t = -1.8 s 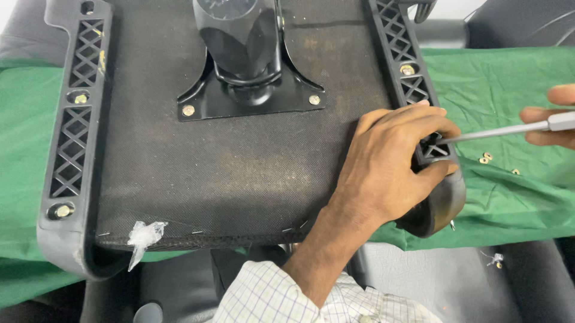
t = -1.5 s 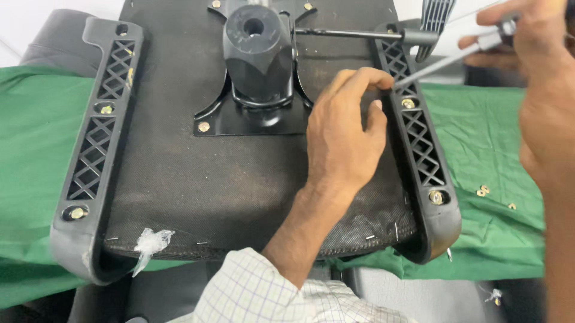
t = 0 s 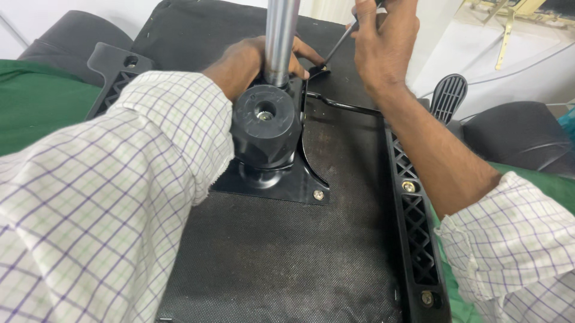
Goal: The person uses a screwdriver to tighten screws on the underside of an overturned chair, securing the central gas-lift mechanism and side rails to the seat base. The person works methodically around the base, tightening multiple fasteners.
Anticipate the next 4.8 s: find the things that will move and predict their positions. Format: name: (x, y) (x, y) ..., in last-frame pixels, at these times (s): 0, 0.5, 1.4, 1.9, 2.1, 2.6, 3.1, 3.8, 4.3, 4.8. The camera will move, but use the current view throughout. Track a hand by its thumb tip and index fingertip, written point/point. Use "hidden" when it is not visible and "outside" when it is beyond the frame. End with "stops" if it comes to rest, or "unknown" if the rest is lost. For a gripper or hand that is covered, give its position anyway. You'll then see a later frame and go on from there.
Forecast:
black-handled screwdriver: (352, 27) (360, 26) (360, 28) (362, 23) (360, 24) (359, 22) (352, 28) (356, 22) (355, 27) (338, 28)
left hand: (307, 79)/(324, 63) (306, 82)/(324, 66) (305, 83)/(324, 66) (306, 86)/(324, 66) (306, 86)/(324, 67) (307, 85)/(324, 67) (307, 85)/(325, 67) (306, 88)/(323, 69) (316, 74)/(323, 58) (327, 67)/(321, 56)
right hand: outside outside (378, 3)/(376, 8) outside outside (369, 1)/outside (365, 6)/outside (368, 2)/outside outside (344, 1)/outside

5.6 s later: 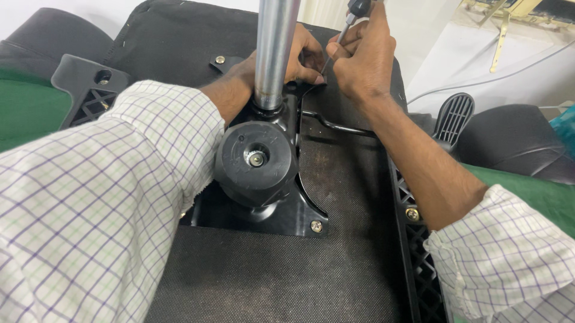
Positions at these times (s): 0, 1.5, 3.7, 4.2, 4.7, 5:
black-handled screwdriver: (351, 18) (353, 10) hidden hidden (343, 49) (379, 18)
left hand: (323, 82)/(318, 69) (320, 76)/(314, 56) unknown
right hand: (331, 44)/(361, 8) (338, 24)/outside unknown

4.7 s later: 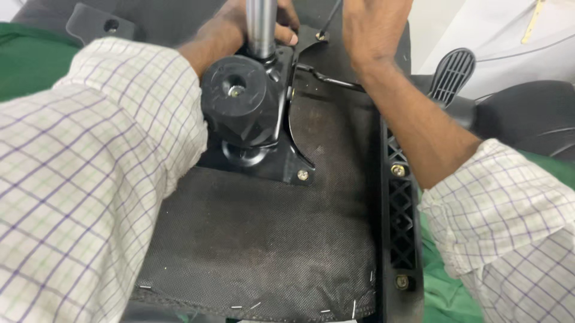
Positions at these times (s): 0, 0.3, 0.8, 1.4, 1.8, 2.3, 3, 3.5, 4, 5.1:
black-handled screwdriver: (335, 12) outside outside outside outside outside outside outside outside outside
left hand: (291, 50)/(295, 30) (289, 58)/(294, 29) (307, 53)/(314, 34) (302, 50)/(317, 31) stops

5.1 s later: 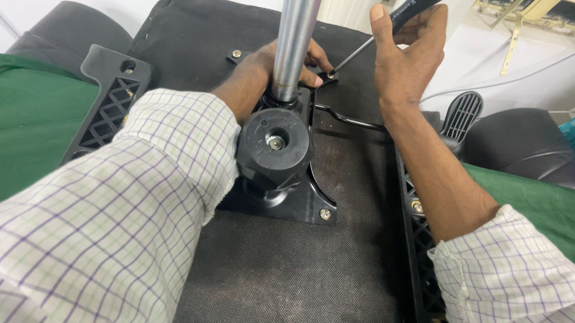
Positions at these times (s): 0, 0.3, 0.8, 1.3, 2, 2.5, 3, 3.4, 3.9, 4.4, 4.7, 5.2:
black-handled screwdriver: (395, 22) (386, 29) (378, 41) (377, 43) (380, 45) (384, 42) (314, 25) (258, 12) (244, 12) (244, 20) (250, 22) (245, 23)
left hand: (319, 84)/(331, 68) (321, 85)/(334, 68) (327, 86)/(339, 68) (327, 84)/(337, 68) (327, 86)/(336, 70) (304, 31)/(302, 32) (233, 48)/(235, 47) (234, 50)/(237, 49) (234, 49)/(234, 44) (247, 40)/(232, 34) (245, 42)/(234, 38) (248, 34)/(243, 35)
right hand: (377, 11)/(404, 18) (404, 8)/(410, 0) (395, 11)/(404, 24) (391, 16)/(416, 12) (391, 19)/(402, 30) (396, 9)/(422, 14) unknown

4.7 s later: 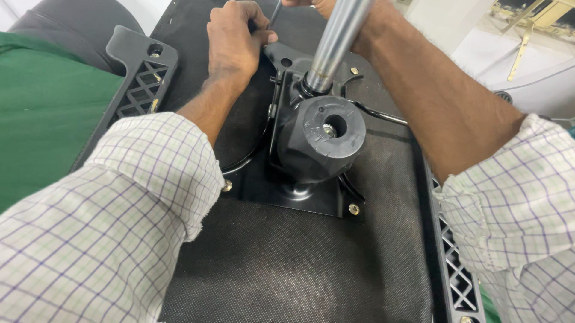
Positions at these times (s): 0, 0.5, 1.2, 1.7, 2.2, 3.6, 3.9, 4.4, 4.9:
left hand: (270, 32)/(259, 26) (273, 23)/(268, 24) (281, 26)/(268, 29) (277, 22)/(274, 29) (272, 25)/(271, 30) (277, 32)/(271, 29) (275, 30)/(271, 28) (277, 33)/(272, 31) (276, 33)/(271, 24)
right hand: outside/(303, 6) outside/(312, 12) outside/(320, 15) outside/(316, 18) outside/(306, 12) outside/(301, 6) outside/(294, 2) (310, 7)/(318, 18) (313, 16)/(321, 26)

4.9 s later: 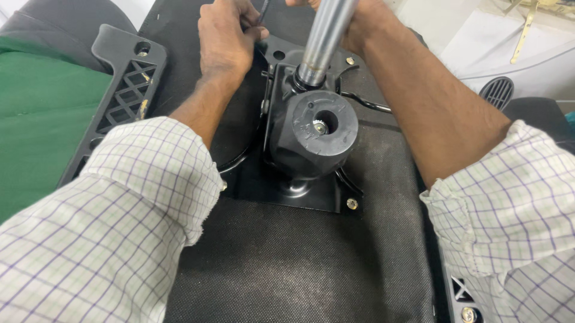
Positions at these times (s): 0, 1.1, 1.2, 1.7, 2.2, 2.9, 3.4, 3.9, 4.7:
black-handled screwdriver: (265, 8) (263, 18) (264, 17) (266, 16) (268, 18) (272, 17) (351, 21) (380, 23) (382, 11)
left hand: (261, 29)/(254, 20) (267, 31)/(253, 29) (266, 31)/(255, 29) (270, 30)/(255, 26) (266, 30)/(258, 28) (260, 33)/(259, 24) (284, 43)/(275, 37) (338, 72)/(352, 47) (332, 76)/(345, 53)
right hand: (296, 8)/(305, 18) (303, 15)/(306, 25) (302, 15)/(304, 25) (301, 7)/(300, 17) (312, 11)/(312, 19) (308, 6)/(303, 13) (380, 8)/(376, 16) (404, 4)/(391, 8) outside

